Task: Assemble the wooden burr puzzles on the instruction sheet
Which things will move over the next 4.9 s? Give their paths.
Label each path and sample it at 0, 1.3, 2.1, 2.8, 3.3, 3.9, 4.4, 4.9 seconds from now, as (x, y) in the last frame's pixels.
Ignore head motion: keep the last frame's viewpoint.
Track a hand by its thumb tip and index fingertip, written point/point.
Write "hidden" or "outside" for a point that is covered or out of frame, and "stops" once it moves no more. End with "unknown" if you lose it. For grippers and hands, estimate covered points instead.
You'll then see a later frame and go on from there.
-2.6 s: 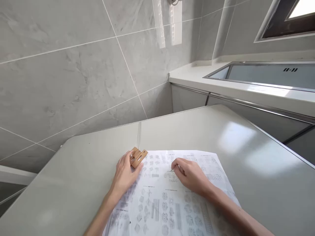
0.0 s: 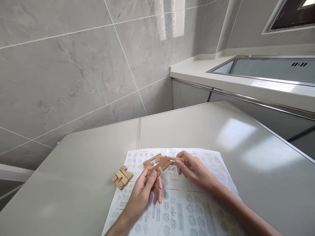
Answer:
flat wooden slat with closed slot: (176, 159) (169, 160) (167, 162) (160, 170) (159, 170) (159, 170) (158, 169) (150, 164)
flat wooden slat with notched slot: (159, 167) (161, 169) (160, 171) (159, 172) (159, 171) (160, 174) (156, 170) (148, 167)
left hand: (158, 170)/(160, 176) (160, 175)/(167, 177) (159, 177)/(162, 185) (156, 175)/(165, 179) (159, 175)/(167, 180) (162, 178)/(169, 180) (157, 175)/(165, 177) (149, 170)/(155, 165)
right hand: (175, 160)/(178, 166) (176, 168)/(165, 155) (177, 170)/(164, 158) (171, 179)/(157, 165) (170, 178)/(158, 162) (172, 177)/(159, 163) (174, 175)/(167, 155) (173, 173)/(166, 166)

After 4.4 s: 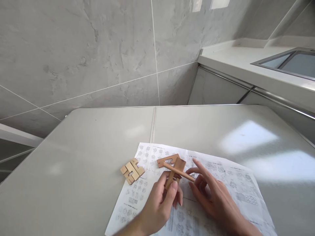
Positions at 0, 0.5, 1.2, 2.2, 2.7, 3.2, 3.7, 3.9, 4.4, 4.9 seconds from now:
flat wooden slat with closed slot: (179, 172) (168, 163) (172, 164) (168, 162) (172, 165) (177, 169) (178, 173) (179, 175) (182, 177) (186, 189)
flat wooden slat with notched slot: (175, 173) (166, 166) (169, 167) (167, 166) (170, 169) (175, 173) (179, 182) (180, 183) (180, 185) (182, 196)
flat wooden slat with notched slot: (168, 161) (168, 161) (186, 165) (193, 169) (201, 168) (198, 171) (193, 178) (193, 180) (189, 179) (181, 188)
left hand: (179, 182)/(184, 182) (169, 172)/(172, 165) (172, 173)/(176, 173) (166, 168)/(175, 176) (168, 171)/(176, 179) (174, 175)/(180, 183) (178, 180)/(186, 190) (179, 181)/(189, 192) (179, 185)/(188, 203) (191, 215)/(190, 229)
right hand: (195, 182)/(193, 159) (194, 178)/(186, 169) (186, 184)/(178, 169) (193, 172)/(192, 164) (203, 168)/(196, 171) (202, 180)/(188, 159) (200, 189)/(186, 167) (199, 189)/(183, 170) (195, 183)/(190, 173) (192, 190)/(191, 196)

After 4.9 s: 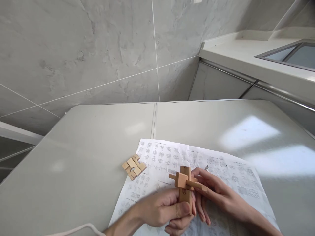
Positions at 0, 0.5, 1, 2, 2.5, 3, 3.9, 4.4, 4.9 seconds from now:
flat wooden slat with closed slot: (188, 183) (189, 186) (192, 186) (221, 160) (254, 165) stops
flat wooden slat with notched slot: (185, 189) (186, 193) (189, 191) (225, 156) (253, 161) stops
flat wooden slat with notched slot: (184, 182) (183, 184) (185, 182) (220, 152) (248, 158) stops
notched wooden block marked 1: (129, 170) (129, 170) (129, 170) (129, 170) (129, 170) (129, 170) (130, 171) (130, 171) (162, 175)
notched wooden block marked 2: (134, 167) (134, 167) (134, 167) (134, 167) (134, 167) (134, 167) (135, 167) (135, 167) (170, 173)
notched wooden block marked 3: (139, 163) (139, 163) (139, 163) (139, 163) (139, 163) (139, 163) (139, 163) (139, 162) (175, 172)
left hand: (193, 208)/(193, 221) (191, 211)/(191, 224) (188, 201)/(190, 227) (174, 173)/(180, 199) (175, 175)/(179, 199) (177, 177)/(180, 199) (155, 171)/(150, 170) (144, 168)/(131, 155) (177, 183)/(168, 159)
right hand: (194, 184)/(193, 190) (192, 188)/(196, 201) (196, 192)/(199, 205) (226, 167)/(222, 172) (258, 172)/(254, 165) unknown

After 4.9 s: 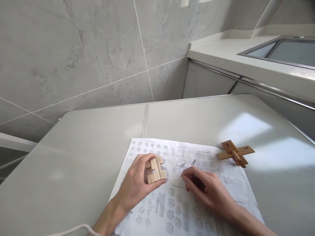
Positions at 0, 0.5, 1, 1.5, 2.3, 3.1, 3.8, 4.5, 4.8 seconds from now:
notched wooden block marked 1: (149, 172) (171, 173) (170, 172) (171, 174) (176, 181) (166, 164) (168, 165) stops
notched wooden block marked 2: (155, 170) (177, 171) (176, 172) (176, 172) (176, 172) (180, 171) (186, 171) (192, 168) (191, 168)
notched wooden block marked 3: (162, 168) (184, 170) (183, 171) (182, 169) (176, 176) (165, 159) (167, 160) stops
left hand: (164, 179)/(156, 157) (189, 189)/(182, 159) (178, 191)/(171, 164) (181, 197)/(173, 164) (185, 202)/(179, 170) (178, 180)/(166, 155) (180, 182)/(168, 158) stops
right hand: (185, 177)/(184, 183) (189, 170)/(189, 176) (181, 184)/(185, 178) (189, 180)/(183, 172) (190, 180)/(184, 175) (185, 184)/(183, 182) (188, 176)/(183, 166) (191, 171)/(185, 160) (192, 170)/(189, 170)

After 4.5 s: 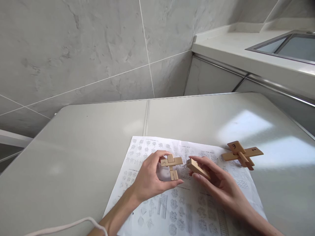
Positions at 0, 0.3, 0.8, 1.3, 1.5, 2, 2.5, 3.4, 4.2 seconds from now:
notched wooden block marked 1: (172, 167) (172, 167) (174, 169) (176, 175) (177, 178) (180, 182) (180, 184) (179, 186) (198, 167)
notched wooden block marked 2: (198, 170) (198, 171) (192, 175) (185, 179) (186, 179) (183, 184) (183, 185) (184, 188) (203, 166)
notched wooden block marked 3: (171, 162) (172, 162) (173, 164) (176, 169) (177, 172) (181, 176) (181, 177) (180, 179) (195, 165)
left hand: (185, 184)/(172, 159) (185, 184)/(172, 158) (187, 188)/(174, 159) (188, 195)/(179, 165) (188, 198)/(181, 169) (191, 200)/(185, 173) (192, 201)/(186, 175) (192, 202)/(186, 175) (187, 194)/(181, 159)
right hand: (196, 173)/(189, 161) (198, 171)/(193, 171) (194, 178)/(192, 176) (191, 182)/(188, 178) (192, 183)/(188, 178) (192, 186)/(188, 187) (192, 190)/(188, 188) (192, 183)/(185, 181) (205, 163)/(203, 181)

